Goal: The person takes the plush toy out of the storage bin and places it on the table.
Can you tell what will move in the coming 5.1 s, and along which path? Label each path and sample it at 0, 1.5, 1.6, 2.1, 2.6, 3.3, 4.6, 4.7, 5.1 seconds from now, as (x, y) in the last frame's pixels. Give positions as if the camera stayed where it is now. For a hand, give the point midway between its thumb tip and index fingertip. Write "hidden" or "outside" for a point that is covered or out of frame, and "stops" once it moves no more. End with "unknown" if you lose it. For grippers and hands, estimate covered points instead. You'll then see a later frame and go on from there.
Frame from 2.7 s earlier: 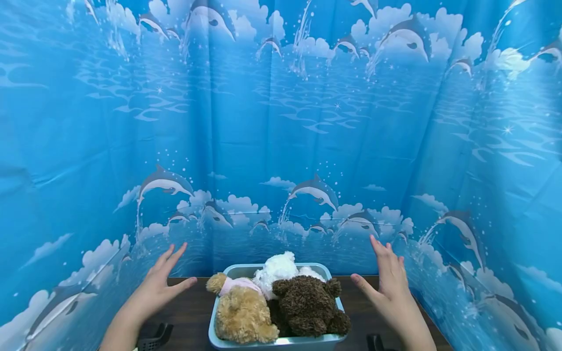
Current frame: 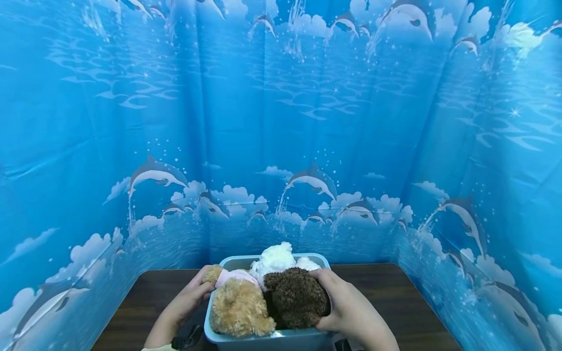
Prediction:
dark brown teddy bear: (297, 298) (384, 233) (392, 226) (409, 220) (401, 244) (400, 270) (403, 267) (399, 268) (409, 264)
right hand: (304, 298) (407, 244) (414, 235) (421, 218) (413, 236) (417, 261) (414, 265) (407, 257) (369, 242)

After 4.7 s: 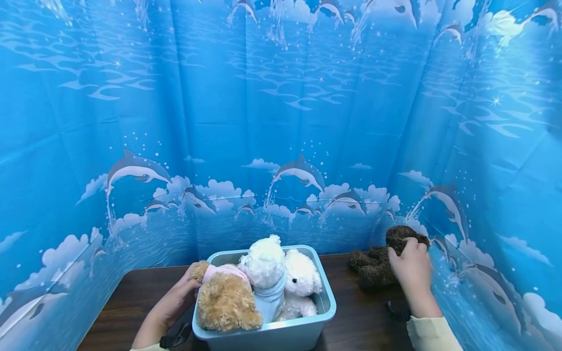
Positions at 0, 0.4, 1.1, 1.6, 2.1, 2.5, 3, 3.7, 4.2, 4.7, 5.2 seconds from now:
tan teddy bear in pink hoodie: (226, 296) (226, 296) (226, 296) (226, 296) (226, 296) (222, 295) (228, 292) (240, 281) (256, 272) (283, 272) (336, 261)
right hand: (393, 246) (356, 234) (243, 287) (219, 302) (220, 302) (222, 303) (229, 297) (247, 285) (271, 279) (319, 267) (376, 261)

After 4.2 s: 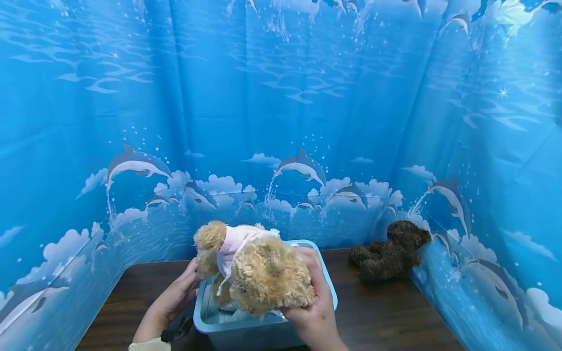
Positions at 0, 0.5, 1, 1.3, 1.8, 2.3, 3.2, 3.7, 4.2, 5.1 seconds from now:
tan teddy bear in pink hoodie: (256, 268) (282, 268) (336, 259) (366, 253) (391, 255) (410, 262) (419, 279) (419, 282) (421, 287) (423, 293)
right hand: (272, 275) (321, 263) (379, 257) (410, 254) (435, 253) (449, 245) (440, 255) (446, 260) (453, 272) (444, 268)

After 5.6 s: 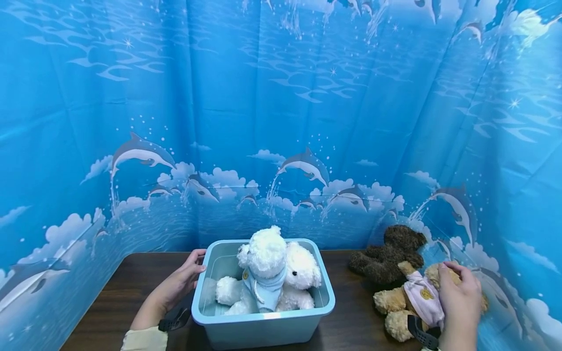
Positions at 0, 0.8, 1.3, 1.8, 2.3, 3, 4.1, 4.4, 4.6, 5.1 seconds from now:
white teddy bear in blue hoodie: (262, 277) (262, 277) (262, 277) (258, 277) (259, 277) (255, 252) (345, 255) (389, 242) (406, 238) (395, 247)
right hand: (441, 264) (312, 250) (261, 249) (253, 261) (256, 271) (261, 258) (387, 262) (426, 267) (433, 268) (415, 249)

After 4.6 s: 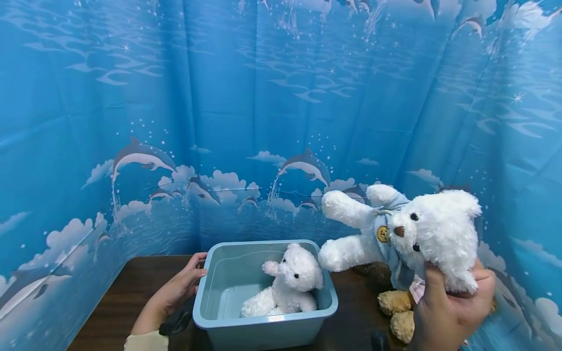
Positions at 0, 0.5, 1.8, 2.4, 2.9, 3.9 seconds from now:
white teddy bear in blue hoodie: (404, 237) (395, 247) (359, 279) stops
right hand: (436, 267) (417, 249) (384, 270) (384, 259) (314, 252) (289, 263)

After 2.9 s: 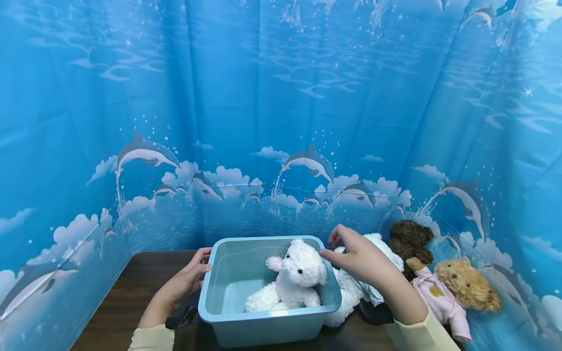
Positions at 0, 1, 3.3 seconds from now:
white plush lamb: (293, 279) (288, 283) (429, 310)
right hand: (318, 249) (293, 260) (448, 292)

